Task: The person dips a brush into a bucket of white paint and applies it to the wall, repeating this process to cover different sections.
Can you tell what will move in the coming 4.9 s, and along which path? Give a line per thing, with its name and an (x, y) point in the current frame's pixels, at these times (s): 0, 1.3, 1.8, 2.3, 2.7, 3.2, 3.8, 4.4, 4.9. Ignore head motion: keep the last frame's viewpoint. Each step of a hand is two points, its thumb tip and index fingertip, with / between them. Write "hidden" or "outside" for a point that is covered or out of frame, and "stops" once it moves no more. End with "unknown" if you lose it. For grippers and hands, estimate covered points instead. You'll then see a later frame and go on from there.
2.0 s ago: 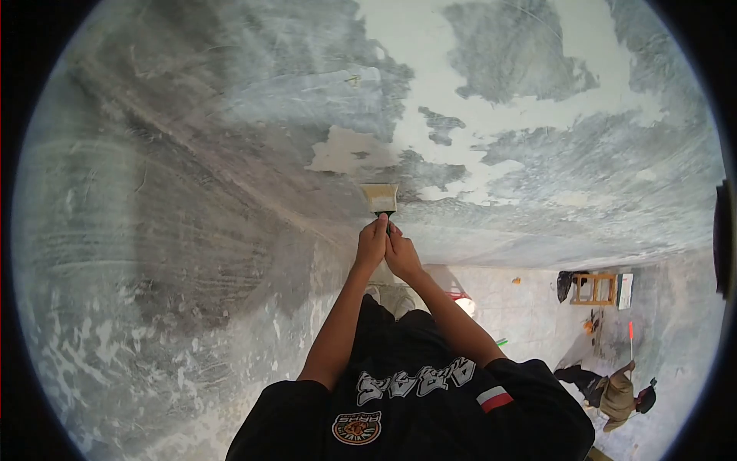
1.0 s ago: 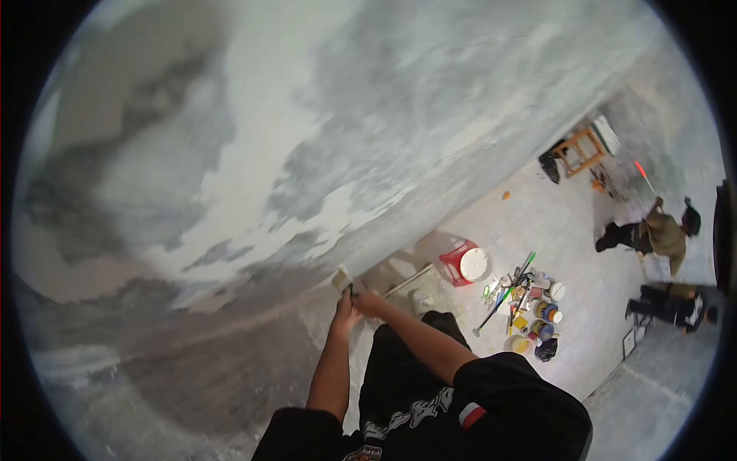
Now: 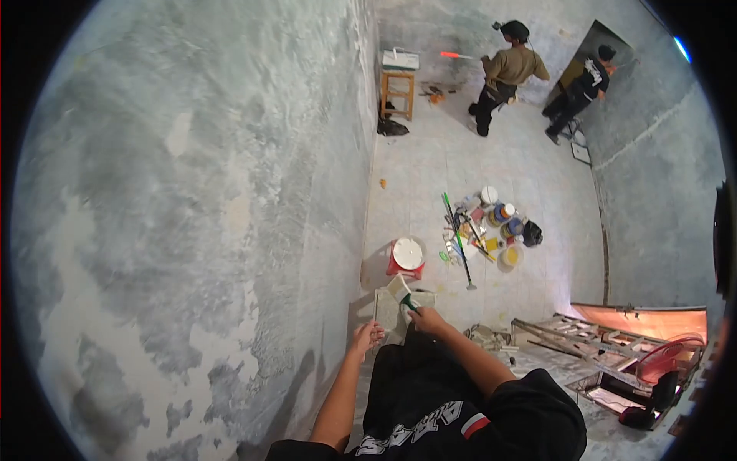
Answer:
paintbrush with green and yellow handle: (407, 298) (411, 260) (408, 260) (410, 262) (407, 268) (408, 266) stops
left hand: (372, 321)/(379, 324) (393, 281)/(390, 282) stops
right hand: (407, 313)/(413, 321) (413, 261)/(418, 263) (410, 260)/(414, 259) (414, 265)/(417, 266) (409, 273)/(410, 274) (413, 268)/(416, 269) (415, 266)/(415, 273) (413, 271)/(412, 273) (416, 267)/(417, 269)

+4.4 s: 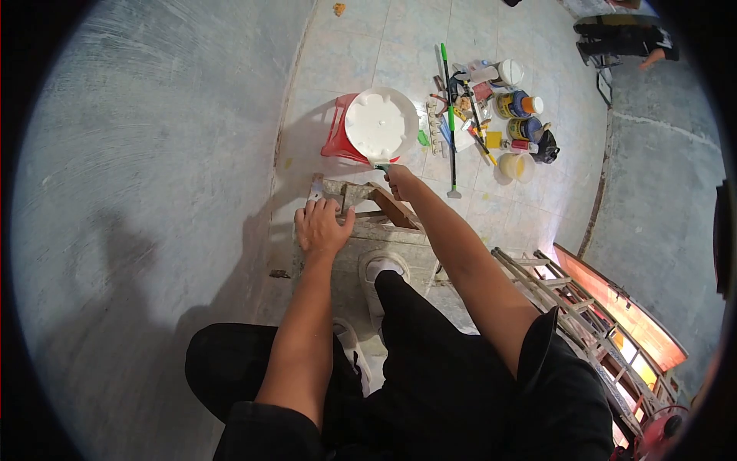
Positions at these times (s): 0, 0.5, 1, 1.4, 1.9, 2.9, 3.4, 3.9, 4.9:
left hand: (350, 208)/(337, 211) (349, 210)/(337, 213) (349, 209)/(336, 212) (350, 208)/(337, 212) (351, 209)/(337, 211) (359, 219)/(343, 220) outside unknown
right hand: (386, 170)/(385, 177) (398, 164)/(400, 170) (387, 164)/(389, 172) (389, 174)/(388, 183) (396, 168)/(396, 183) (97, 131)/(168, 204) unknown

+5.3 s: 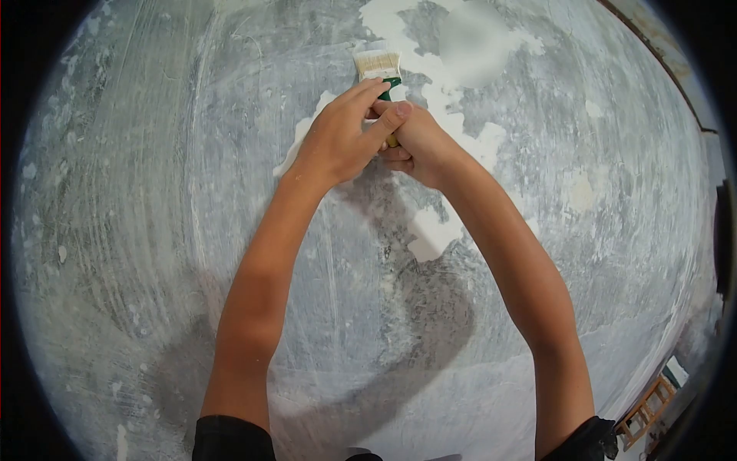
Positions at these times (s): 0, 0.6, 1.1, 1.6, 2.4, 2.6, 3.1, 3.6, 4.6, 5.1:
paintbrush with green and yellow handle: (386, 84) (392, 152) (382, 67) (379, 151) (376, 119) (368, 96) (381, 231) (386, 265) (387, 308) (415, 231)
left hand: (405, 108)/(384, 87) (407, 220)/(390, 167) (395, 77)/(388, 81) (351, 163)/(377, 148) (379, 154)/(381, 121) (366, 131)/(373, 90) (382, 269)/(382, 232) (380, 303)/(386, 270) (383, 341)/(387, 311) (388, 284)/(417, 248)
right hand: (380, 104)/(370, 123) (378, 191)/(371, 209) (376, 91)/(370, 107) (371, 174)/(358, 191) (375, 138)/(357, 161) (360, 108)/(354, 123) (369, 252)/(362, 279) (369, 308)/(364, 329) (374, 340)/(372, 355) (413, 281)/(416, 260)

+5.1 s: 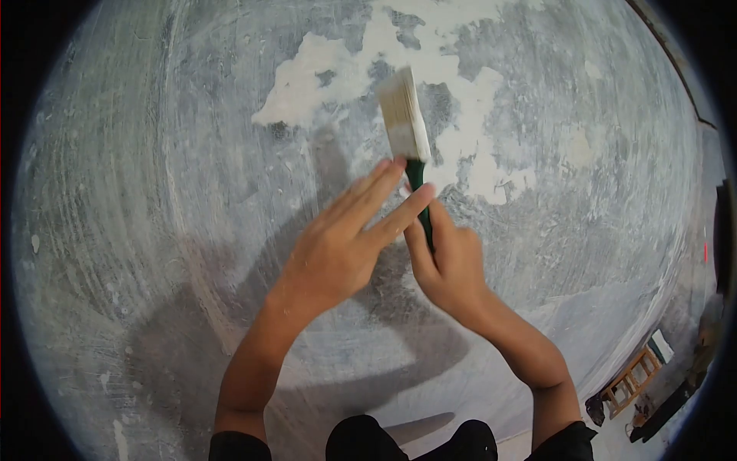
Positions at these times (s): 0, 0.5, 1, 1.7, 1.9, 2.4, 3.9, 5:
paintbrush with green and yellow handle: (413, 163) (399, 130) (398, 232) (398, 200) (391, 214) (397, 341) (406, 349) (405, 340)
left hand: (383, 225)/(417, 181) (387, 201)/(407, 146) (388, 282)/(410, 246) (389, 242)/(405, 229) (380, 237)/(396, 222) (384, 365)/(401, 351) (393, 377)/(414, 362) (392, 369)/(411, 355)
right hand: (411, 222)/(414, 197) (398, 172)/(406, 173) (399, 270)/(389, 267) (395, 253)/(389, 253) (389, 245)/(382, 248) (390, 365)/(382, 360) (404, 377)/(392, 379) (399, 369)/(384, 367)

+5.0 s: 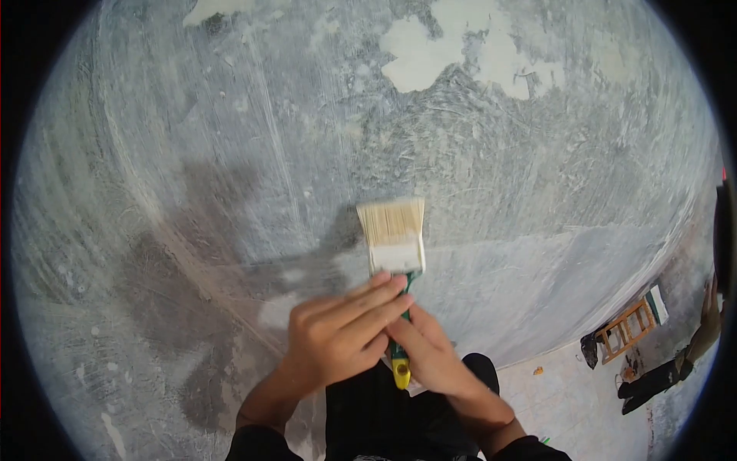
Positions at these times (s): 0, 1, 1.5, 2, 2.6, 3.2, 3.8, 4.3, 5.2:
paintbrush with green and yellow handle: (397, 274) (403, 294) (390, 170) (390, 248) (366, 208) (384, 281) (393, 166) (395, 301) (376, 250)
left hand: (381, 316)/(405, 298) (392, 322)/(408, 310) (377, 252)/(410, 223) (389, 300)/(405, 273) (371, 280)/(391, 244) (378, 318)/(395, 297) (371, 232)/(404, 202) (388, 334)/(403, 316) (367, 282)/(387, 266)
right hand: (390, 314)/(372, 309) (395, 328)/(384, 329) (394, 227)/(413, 219) (395, 279)/(381, 269) (372, 261)/(374, 250) (385, 302)/(373, 312) (383, 215)/(377, 219) (395, 319)/(385, 331) (377, 275)/(363, 287)

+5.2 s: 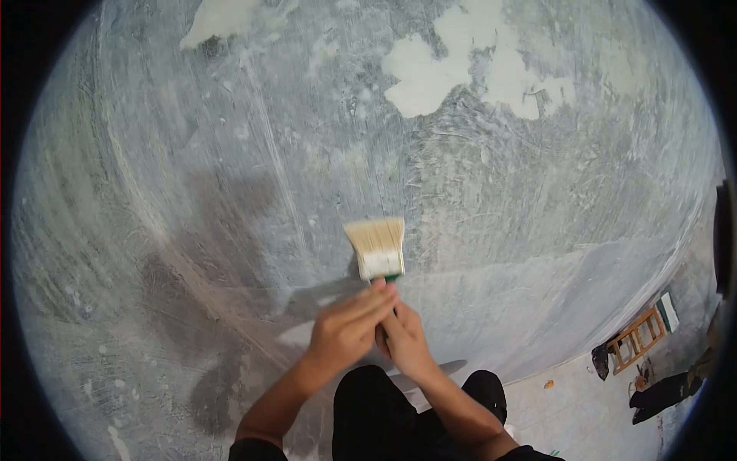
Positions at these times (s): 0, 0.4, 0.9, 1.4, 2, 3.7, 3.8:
paintbrush with green and yellow handle: (383, 278) (389, 333) (348, 46) (385, 294) outside hidden (397, 198)
left hand: (374, 310)/(394, 295) (377, 364)/(399, 349) (317, 95)/(363, 59) (370, 327)/(396, 312) (303, 24)/outside (357, 84)/(379, 63) (362, 138)/(392, 118)
right hand: (383, 303)/(370, 314) (385, 358)/(376, 371) (338, 79)/(332, 113) (389, 319)/(376, 328) outside/(310, 44) (386, 110)/(334, 114) (381, 157)/(335, 160)

